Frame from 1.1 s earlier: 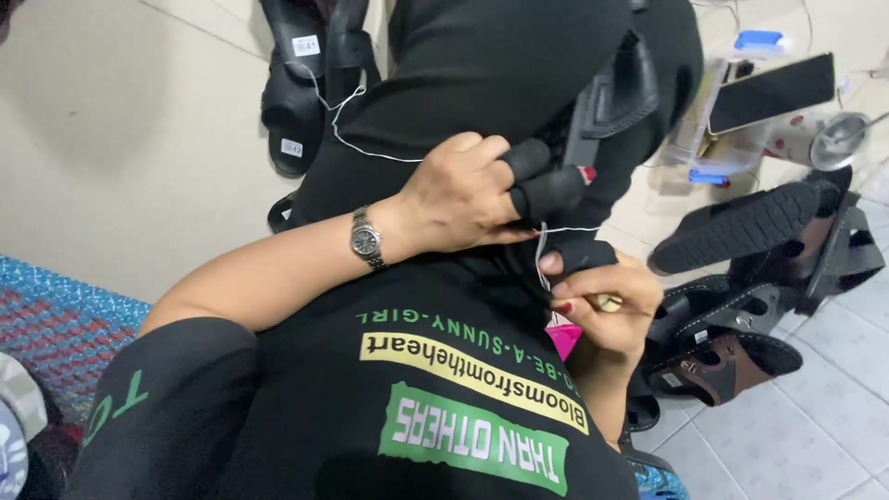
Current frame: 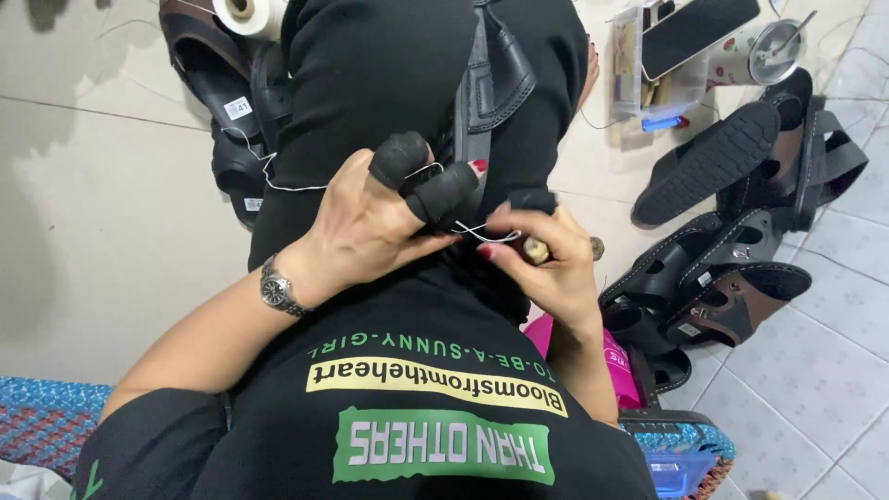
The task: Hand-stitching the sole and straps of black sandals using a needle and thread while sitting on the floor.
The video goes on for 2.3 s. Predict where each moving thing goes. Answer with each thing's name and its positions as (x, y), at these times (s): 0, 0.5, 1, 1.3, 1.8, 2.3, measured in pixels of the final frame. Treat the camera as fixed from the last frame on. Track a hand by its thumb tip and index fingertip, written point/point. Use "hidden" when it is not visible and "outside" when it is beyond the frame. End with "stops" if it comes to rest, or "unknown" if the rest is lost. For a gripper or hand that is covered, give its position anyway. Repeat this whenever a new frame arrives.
wooden-handled stitching awl: (532, 249) (524, 274) (523, 259) (523, 251) (558, 187) (532, 237)
white stitching thread: (469, 231) (489, 227) (459, 218) (457, 219) (452, 215) (468, 219)
left hand: (450, 229)/(458, 181) (455, 231)/(471, 179) (69, 78)/(32, 57) (410, 252)/(411, 214) (386, 271)/(339, 287) (394, 213)/(372, 90)
right hand: (485, 260)/(497, 221) (535, 273)/(519, 257) (824, 303)/(808, 298) (496, 252)/(513, 205) (535, 172)/(534, 188) (513, 247)/(494, 210)

